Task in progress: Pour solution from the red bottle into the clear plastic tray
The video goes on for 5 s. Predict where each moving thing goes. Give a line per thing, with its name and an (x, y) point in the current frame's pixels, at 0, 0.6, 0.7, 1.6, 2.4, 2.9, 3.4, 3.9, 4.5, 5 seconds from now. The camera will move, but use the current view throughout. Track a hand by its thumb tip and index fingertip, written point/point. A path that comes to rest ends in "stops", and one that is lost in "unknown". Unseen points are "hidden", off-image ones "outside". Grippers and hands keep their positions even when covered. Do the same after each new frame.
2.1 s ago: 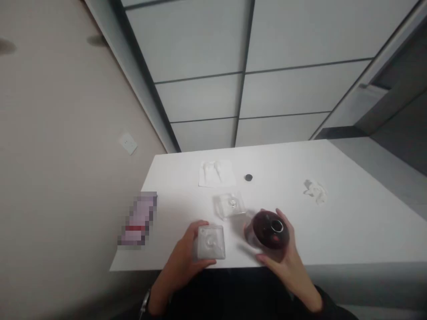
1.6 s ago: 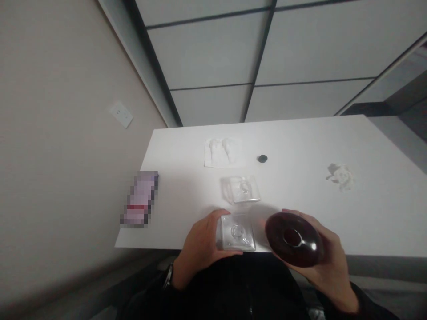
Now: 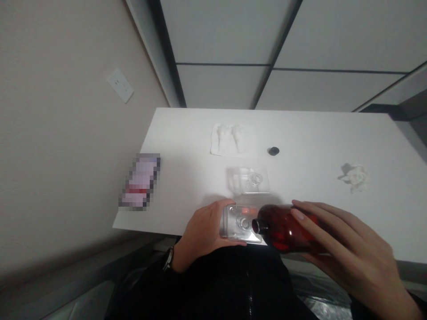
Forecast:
right hand: (300, 232)/(296, 211) (305, 232)/(297, 213) (305, 232)/(296, 213) (310, 232)/(302, 214) (311, 231)/(300, 213) stops

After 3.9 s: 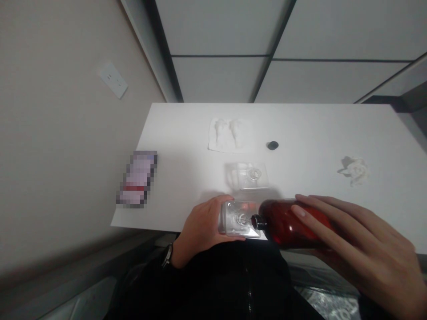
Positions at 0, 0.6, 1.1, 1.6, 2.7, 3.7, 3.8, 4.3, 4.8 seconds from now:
right hand: (313, 225)/(300, 210) (313, 224)/(300, 208) (313, 223)/(300, 207) (314, 222)/(300, 208) (317, 222)/(297, 208) (317, 224)/(298, 209) (318, 224)/(298, 209) (322, 226)/(299, 209) (326, 226)/(301, 210)

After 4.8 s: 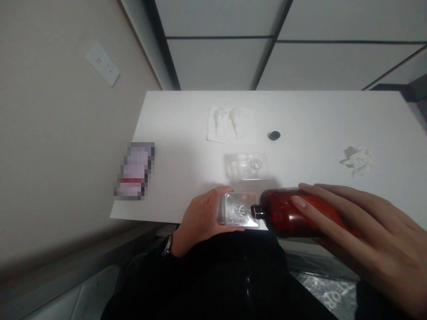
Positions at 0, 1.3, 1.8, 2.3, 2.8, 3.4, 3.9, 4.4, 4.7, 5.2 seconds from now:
red bottle: (301, 213) (305, 213) (303, 213) (304, 213) (303, 213) (302, 212) (289, 214) (325, 198) (331, 201) (328, 199)
clear square plastic container: (240, 209) (239, 209) (239, 210) (239, 209) (239, 209) (239, 209) (238, 206) (224, 199) (210, 185) (217, 173)
left hand: (244, 231)/(232, 191) (244, 232)/(231, 191) (245, 232)/(232, 191) (245, 232)/(232, 191) (245, 232)/(232, 191) (244, 231)/(231, 192) (243, 229)/(230, 191) (230, 215)/(219, 185) (219, 199)/(206, 171) (219, 190)/(219, 144)
right hand: (325, 216)/(301, 200) (329, 217)/(302, 201) (330, 225)/(303, 203) (338, 224)/(301, 204) (336, 225)/(302, 205) (335, 220)/(300, 204) (283, 223)/(291, 193) (304, 209)/(329, 185) (310, 212)/(336, 189) (308, 211)/(330, 185)

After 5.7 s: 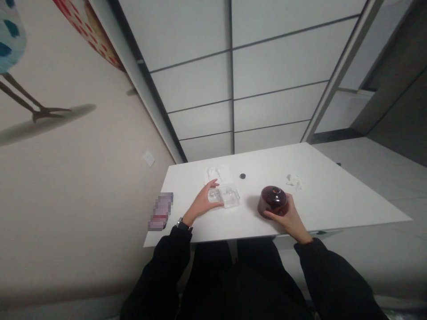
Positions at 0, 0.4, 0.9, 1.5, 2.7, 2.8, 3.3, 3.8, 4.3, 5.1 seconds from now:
red bottle: (273, 203) (274, 203) (274, 204) (275, 205) (259, 197) (258, 197) (259, 196) (257, 192) stops
clear square plastic container: (215, 196) (220, 195) (219, 207) stops
clear square plastic container: (230, 196) (235, 196) (235, 207) (235, 206) stops
left hand: (224, 205)/(217, 180) (228, 203)/(223, 178) (226, 217)/(224, 196) (227, 218)/(222, 191) (229, 220)/(223, 191) stops
right hand: (263, 212)/(274, 195) (264, 212)/(275, 195) (264, 211)/(276, 196) (265, 211)/(277, 197) (266, 201)/(253, 189) (265, 200)/(252, 189) (268, 199)/(250, 190) (267, 194)/(247, 187) stops

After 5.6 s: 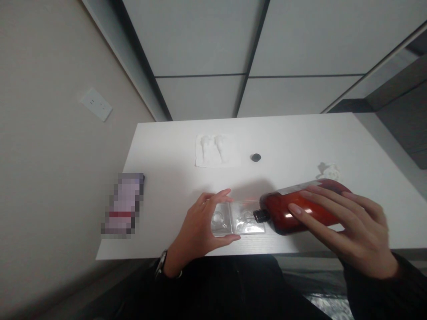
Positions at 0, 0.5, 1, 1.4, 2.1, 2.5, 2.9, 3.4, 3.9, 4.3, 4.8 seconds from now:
red bottle: (304, 207) (304, 206) (306, 205) (308, 205) (308, 206) (309, 205) (309, 205) (312, 204) stops
right hand: (313, 207)/(292, 206) (314, 205)/(294, 204) (314, 205)/(294, 204) (317, 206)/(290, 204) (317, 206)/(294, 205) (317, 206)/(289, 205) (320, 206)/(289, 205) (318, 207)/(294, 206) (323, 206)/(293, 205) stops

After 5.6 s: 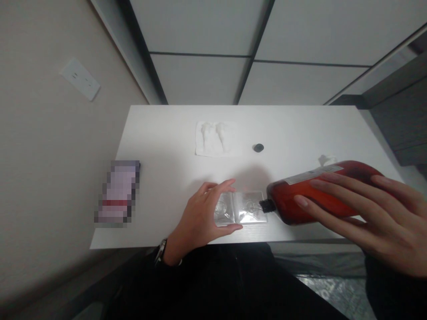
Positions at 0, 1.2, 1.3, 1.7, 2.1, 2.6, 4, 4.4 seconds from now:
red bottle: (320, 193) (316, 195) (316, 194) (312, 193) (308, 192) (306, 198) (293, 204) (294, 209)
clear square plastic container: (223, 208) (224, 208) (224, 208) (225, 208) (225, 209) (225, 209) (224, 225) (224, 220)
left hand: (237, 224)/(236, 181) (238, 225)/(236, 182) (238, 225)/(237, 182) (238, 225)/(237, 182) (238, 226)/(236, 183) (238, 224)/(236, 182) (236, 214)/(238, 182) (235, 206)/(238, 180)
right hand: (331, 198)/(295, 198) (344, 200)/(297, 199) (340, 198)/(294, 198) (339, 199)/(283, 201) (337, 195)/(280, 201) (338, 210)/(270, 211) (290, 212)/(263, 209) (286, 220)/(259, 214)

